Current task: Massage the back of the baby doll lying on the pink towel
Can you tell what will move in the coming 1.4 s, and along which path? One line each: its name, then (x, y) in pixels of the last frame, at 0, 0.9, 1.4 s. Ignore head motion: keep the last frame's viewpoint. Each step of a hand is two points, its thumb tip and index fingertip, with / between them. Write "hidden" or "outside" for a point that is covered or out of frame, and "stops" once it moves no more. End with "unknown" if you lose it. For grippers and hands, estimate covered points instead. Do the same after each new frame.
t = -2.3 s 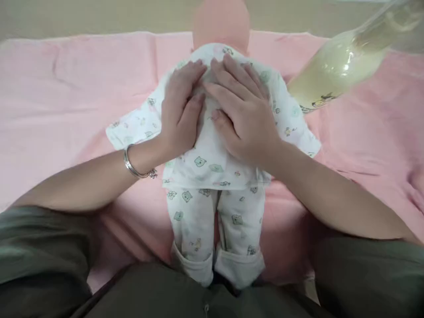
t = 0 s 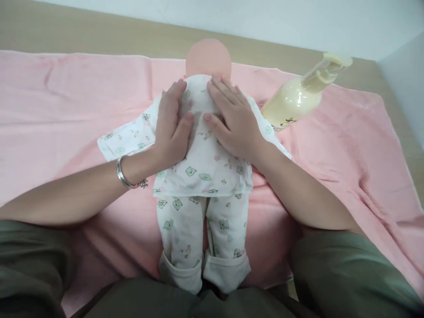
left hand: (186, 117)/(186, 80) (201, 126)/(204, 94) (190, 105)/(187, 83)
right hand: (207, 113)/(200, 82) (202, 114)/(207, 79) (201, 137)/(199, 102)

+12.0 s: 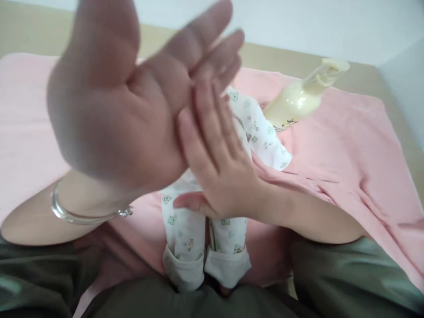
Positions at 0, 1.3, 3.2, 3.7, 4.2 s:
right hand: (170, 185)/(169, 109) (211, 122)/(216, 92) (212, 124)/(208, 94) (207, 138)/(202, 106) (213, 111)/(216, 79)

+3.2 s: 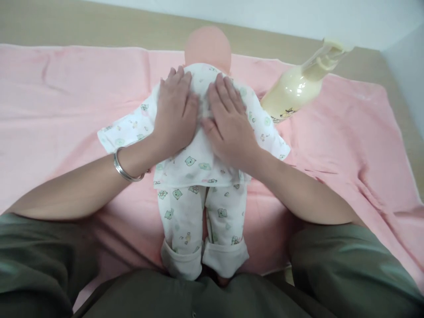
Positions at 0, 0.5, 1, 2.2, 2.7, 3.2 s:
right hand: (207, 116)/(202, 84) (202, 131)/(195, 97) (207, 102)/(210, 67) (211, 103)/(208, 72) (209, 107)/(208, 77) (199, 131)/(194, 98)

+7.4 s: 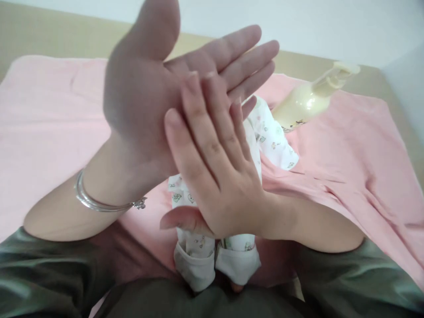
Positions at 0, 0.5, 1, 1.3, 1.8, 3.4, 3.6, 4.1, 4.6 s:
baby doll in white printed pajamas: (213, 166) (213, 166) (213, 166) (217, 156) stops
right hand: (132, 216)/(143, 111) (154, 204)/(170, 90) (207, 131)/(201, 87) (215, 109)/(208, 90) (215, 120)/(209, 92) (220, 122)/(224, 97) (224, 113)/(231, 89) (224, 118)/(229, 94) (221, 125)/(229, 102)

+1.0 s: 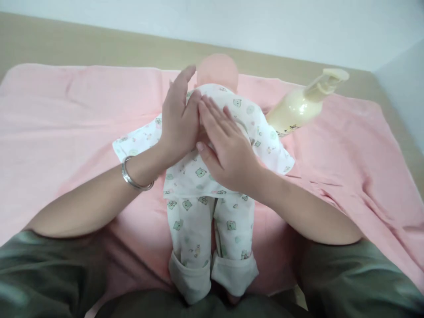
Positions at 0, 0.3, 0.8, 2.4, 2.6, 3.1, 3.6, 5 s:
left hand: (195, 92)/(196, 63) (203, 105)/(207, 95) (205, 106)/(208, 90) (206, 112)/(208, 95) (215, 129)/(217, 103) (208, 119)/(208, 96) (200, 113)/(203, 91) (207, 112)/(209, 106)
right hand: (200, 136)/(194, 93) (210, 113)/(202, 94) (209, 124)/(204, 97) (215, 126)/(219, 101) (219, 117)/(226, 93) (219, 122)/(224, 98) (216, 130)/(224, 106) (218, 126)/(217, 103)

